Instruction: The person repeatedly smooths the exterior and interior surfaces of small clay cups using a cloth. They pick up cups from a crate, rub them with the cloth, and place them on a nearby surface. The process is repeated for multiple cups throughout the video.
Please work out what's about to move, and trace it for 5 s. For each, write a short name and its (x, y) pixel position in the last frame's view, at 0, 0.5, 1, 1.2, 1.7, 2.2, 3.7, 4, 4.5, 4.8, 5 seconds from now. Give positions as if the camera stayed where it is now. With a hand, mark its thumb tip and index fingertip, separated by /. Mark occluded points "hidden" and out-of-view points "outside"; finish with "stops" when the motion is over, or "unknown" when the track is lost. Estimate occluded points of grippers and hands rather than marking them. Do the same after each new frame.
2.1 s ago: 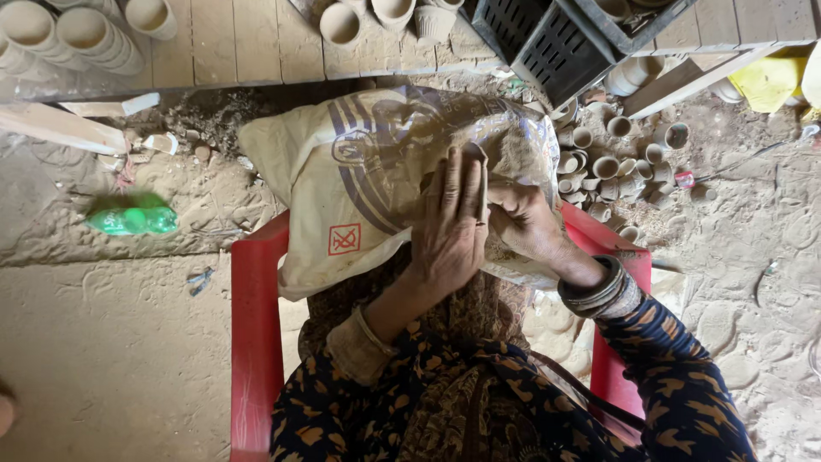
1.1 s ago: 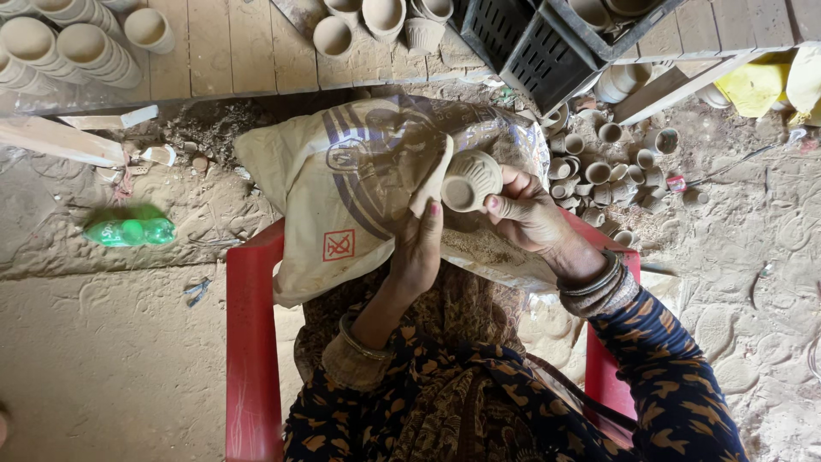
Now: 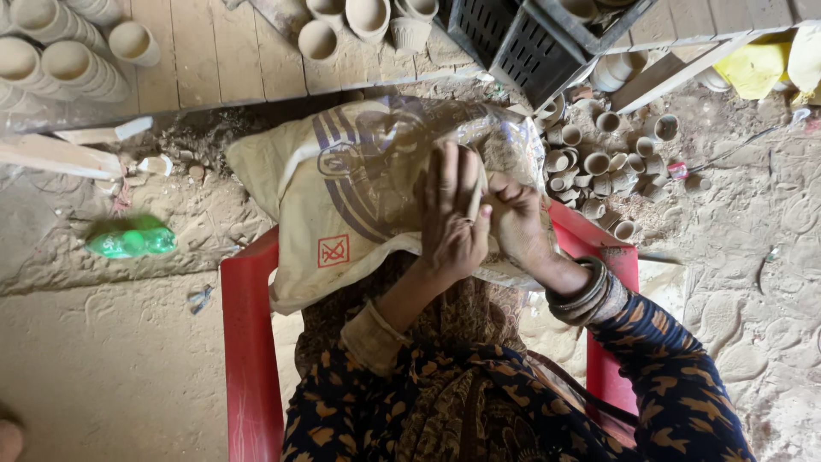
small ribbed clay cup: (480, 177) (459, 167) (437, 182) (434, 163) (451, 165) (466, 153) (472, 152) (465, 167) (469, 185) (435, 204) (417, 176)
beige sanding cloth: (472, 190) (392, 165) (397, 146) (415, 174) (384, 168) (458, 185) (457, 189) (439, 171) (460, 202) (421, 164) (425, 133)
left hand: (462, 175)/(449, 126) (366, 160)/(379, 119) (397, 155)/(405, 121) (387, 166)/(417, 140) (358, 172)/(383, 136) (438, 186)/(428, 134) (476, 207)/(461, 165) (456, 185)/(438, 145) (448, 193)/(437, 139) (396, 156)/(431, 150) (393, 154)/(426, 152)
right hand: (473, 201)/(461, 193) (493, 181)/(479, 170) (474, 181)/(466, 173) (463, 205)/(455, 184) (481, 183)/(466, 154) (484, 173)/(471, 156) (482, 186)/(476, 157) (476, 192)/(474, 171) (466, 206)/(456, 199) (462, 206)/(440, 208) (455, 202)/(455, 177)

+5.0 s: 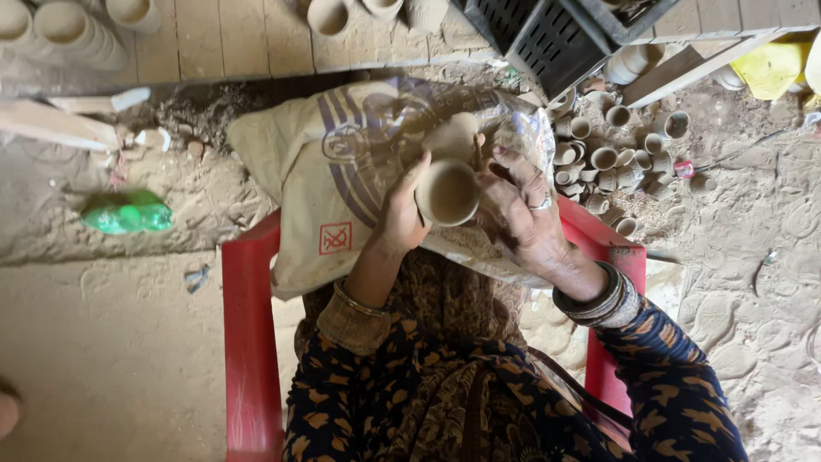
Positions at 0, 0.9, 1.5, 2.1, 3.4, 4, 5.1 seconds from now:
small ribbed clay cup: (448, 194) (199, 28) (88, 6) (124, 15) stops
small ribbed clay cup: (328, 17) (328, 17) (328, 17) (331, 50) (379, 106) (378, 133) (357, 187)
beige sanding cloth: (449, 144) (275, 162) (282, 164) (289, 166) (350, 162) (351, 176) (346, 151)
left hand: (416, 165)/(448, 162) (260, 161)/(272, 144) (256, 164)/(275, 152) (259, 157)/(279, 144) (326, 156)/(349, 138) (331, 154)/(357, 137) (352, 150)/(365, 115)
right hand: (478, 216)/(482, 193) (271, 79)/(260, 56) (184, 72)/(162, 28) (360, 88)/(347, 77) (428, 120)/(415, 123) (411, 139)/(403, 144) (380, 199)/(377, 188)

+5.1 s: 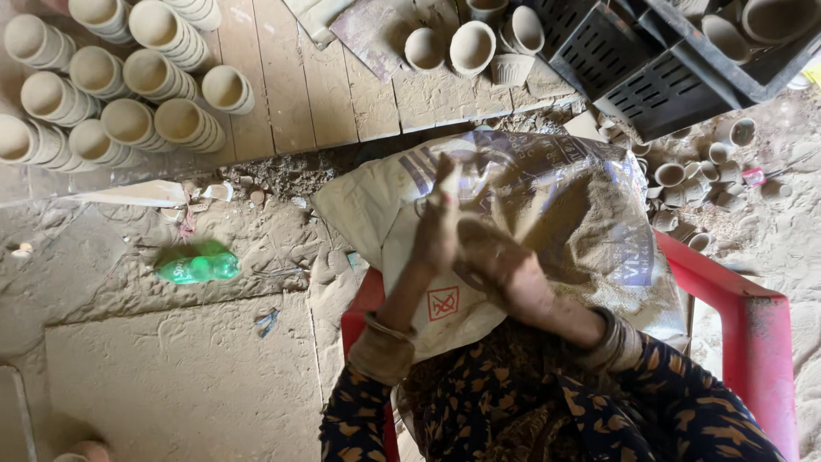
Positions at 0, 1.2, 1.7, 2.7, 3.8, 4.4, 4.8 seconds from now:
small ribbed clay cup: (476, 244) (479, 239) (498, 221) (503, 221) (495, 224) (496, 214) (497, 207)
beige sanding cloth: (448, 199) (444, 201) (474, 205) (492, 229) (454, 209) (467, 220) (464, 225)
left hand: (458, 201)/(461, 159) (450, 215)/(450, 167) (450, 208)/(473, 193) (484, 225)/(469, 174) (453, 211)/(450, 169) (451, 224)/(448, 184) (451, 224)/(449, 191)
right hand: (478, 242)/(475, 231) (476, 257)/(471, 249) (485, 255)/(480, 243) (489, 252)/(497, 259) (497, 253)/(491, 242) (476, 254)/(474, 243) (480, 253)/(484, 254)

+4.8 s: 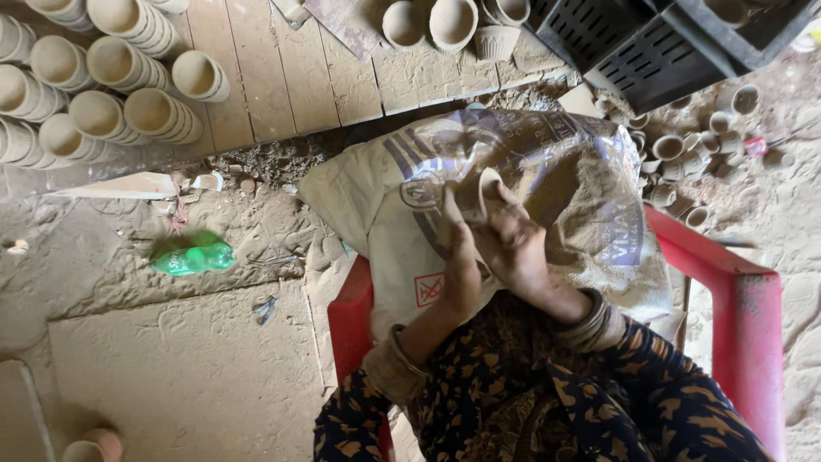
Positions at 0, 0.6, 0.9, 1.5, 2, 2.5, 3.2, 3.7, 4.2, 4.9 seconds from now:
small ribbed clay cup: (480, 200) (509, 207) (512, 210) (510, 208) (507, 209) (505, 215) (508, 230) (501, 234) (495, 242) (489, 244)
beige sanding cloth: (450, 218) (423, 207) (493, 226) (485, 223) (451, 214) (485, 225) (501, 229) (479, 216) (471, 226) (464, 204)
left hand: (435, 218)/(434, 183) (431, 230)/(428, 174) (508, 241)/(493, 197) (504, 236)/(489, 195) (452, 210)/(453, 173) (495, 229)/(485, 195) (499, 226)/(497, 195) (483, 237)/(488, 196) (467, 243)/(479, 218) (477, 219)/(479, 189)
right hand: (468, 246)/(472, 247) (529, 234)/(519, 201) (519, 226)/(509, 207) (512, 228)/(511, 216) (530, 230)/(516, 198) (511, 232)/(508, 215) (510, 239)/(499, 230) (508, 242)/(496, 237) (514, 262)/(503, 249) (502, 252)/(493, 247)

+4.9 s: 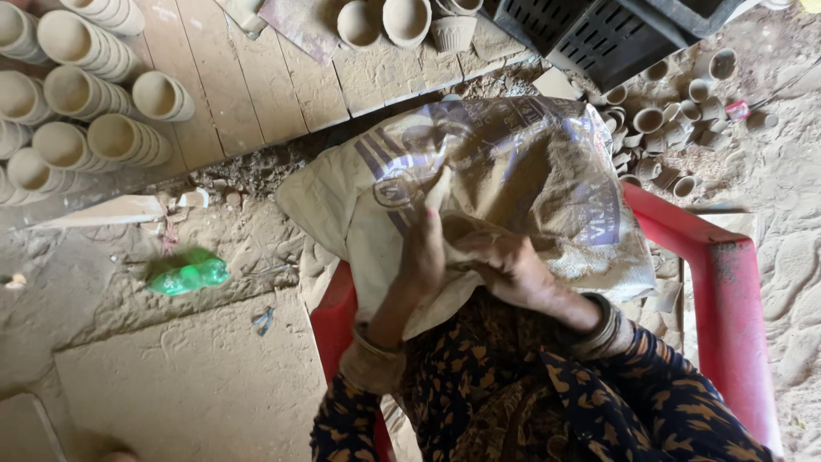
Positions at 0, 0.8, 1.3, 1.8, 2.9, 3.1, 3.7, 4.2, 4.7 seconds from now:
small ribbed clay cup: (467, 240) (476, 226) (477, 224) (483, 241) (466, 257) (492, 243) (471, 250) (486, 255) (483, 237)
beige sanding cloth: (437, 203) (471, 262) (430, 219) (460, 227) (451, 220) (481, 234) (451, 218) (468, 231) (446, 225)
left hand: (451, 217)/(451, 187) (465, 251)/(473, 215) (461, 241)/(451, 190) (469, 233)/(464, 192) (463, 223)/(468, 201) (472, 237)/(457, 192) (445, 234)/(462, 207) (470, 232)/(468, 184) (431, 224)/(453, 201)
right hand: (481, 247)/(471, 243) (494, 255)/(487, 236) (489, 247)/(479, 236) (485, 247)/(476, 243) (483, 262)/(473, 260) (484, 262)/(477, 258) (490, 269)/(478, 253) (493, 261)/(485, 252) (497, 256)/(489, 236)

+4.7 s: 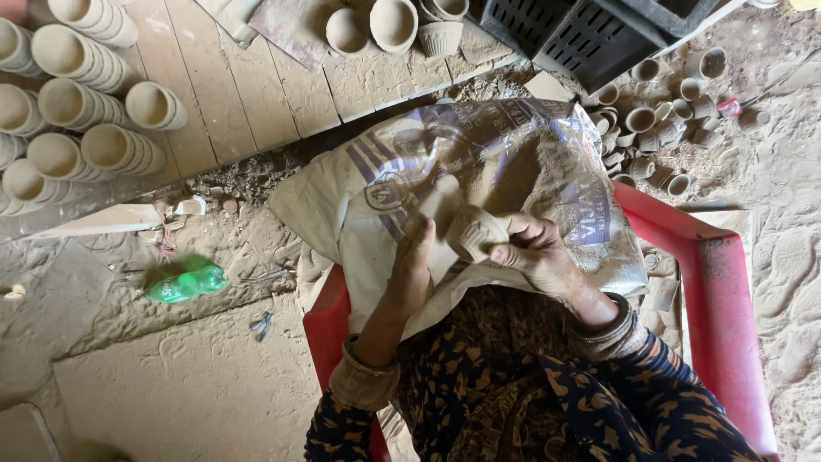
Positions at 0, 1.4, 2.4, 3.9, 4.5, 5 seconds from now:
small ribbed clay cup: (477, 234) (483, 218) (453, 250) (568, 209) (660, 194) (608, 189)
beige sanding cloth: (440, 222) (454, 221) (426, 208) (396, 215) (516, 203) (665, 214)
left hand: (425, 222)/(447, 199) (467, 234)/(453, 200) (432, 227)/(442, 178) (367, 207)/(388, 182) (494, 196)/(514, 169) (681, 241)/(679, 169)
right hand: (492, 252)/(483, 233) (493, 241)/(488, 235) (482, 253)/(471, 250) (611, 184)/(568, 173) (707, 139)/(632, 178) (635, 156)/(607, 169)

